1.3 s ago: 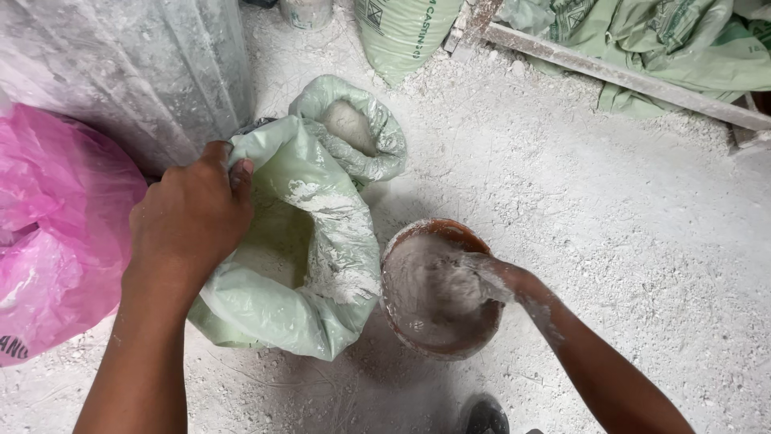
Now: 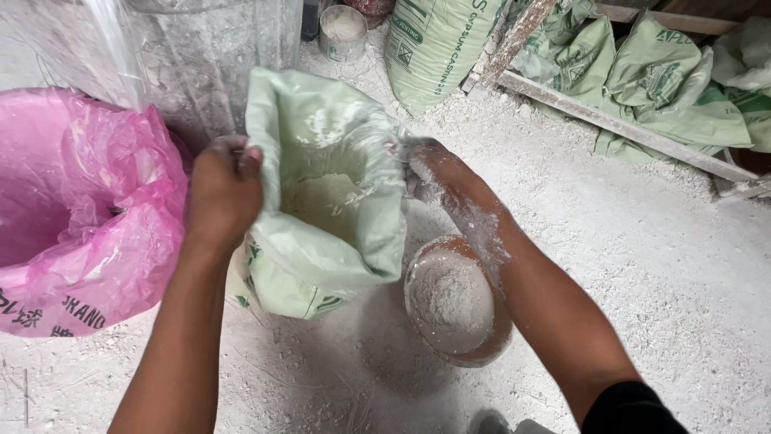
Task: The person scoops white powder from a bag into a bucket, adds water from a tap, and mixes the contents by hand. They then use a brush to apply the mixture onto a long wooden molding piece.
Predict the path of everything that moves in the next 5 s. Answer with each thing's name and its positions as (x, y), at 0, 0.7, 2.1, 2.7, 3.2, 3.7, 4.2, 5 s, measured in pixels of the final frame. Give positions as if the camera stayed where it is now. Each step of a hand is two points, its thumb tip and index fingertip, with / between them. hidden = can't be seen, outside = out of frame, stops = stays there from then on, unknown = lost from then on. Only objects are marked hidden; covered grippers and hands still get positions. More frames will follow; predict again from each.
large open green powder bag: (323, 197) (308, 211) (325, 233) (304, 220) stops
orange mixing bucket: (458, 300) (458, 300) (458, 300) (458, 300) (458, 300) (454, 307) (596, 361) outside
left hand: (255, 146)/(248, 144) (241, 173)/(235, 184) (278, 213)/(268, 187) (348, 244)/(339, 219) (381, 335)/(372, 291) (417, 324)/(413, 332) (480, 365)/(474, 394) outside
right hand: (395, 149)/(391, 161) (358, 163)/(377, 174) (272, 252)/(274, 246) (448, 274)/(433, 270) (444, 335)/(448, 340) (484, 287)/(491, 294) (596, 337)/(619, 353) outside

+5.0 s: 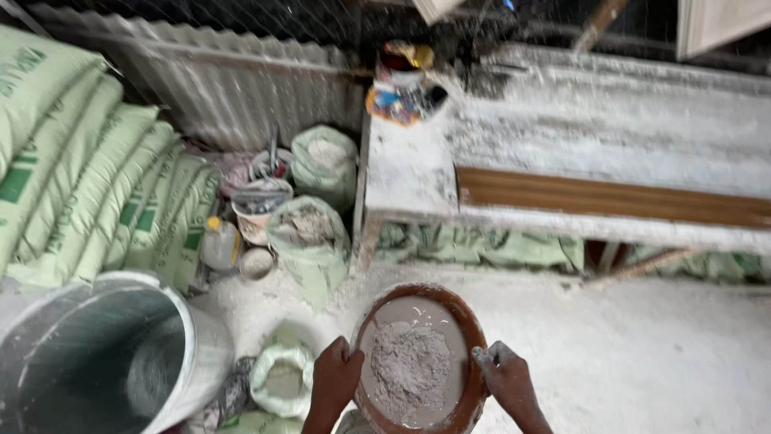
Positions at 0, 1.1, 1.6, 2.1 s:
orange mixing bucket: (418, 360) (392, 167) (387, 156) (387, 156)
left hand: (361, 344)/(345, 354) (366, 128)/(354, 137) (332, 161)/(319, 159) (262, 327)/(256, 334)
right hand: (478, 348)/(487, 367) (424, 218)/(418, 226) (450, 223)/(447, 230) (341, 241)/(339, 241)

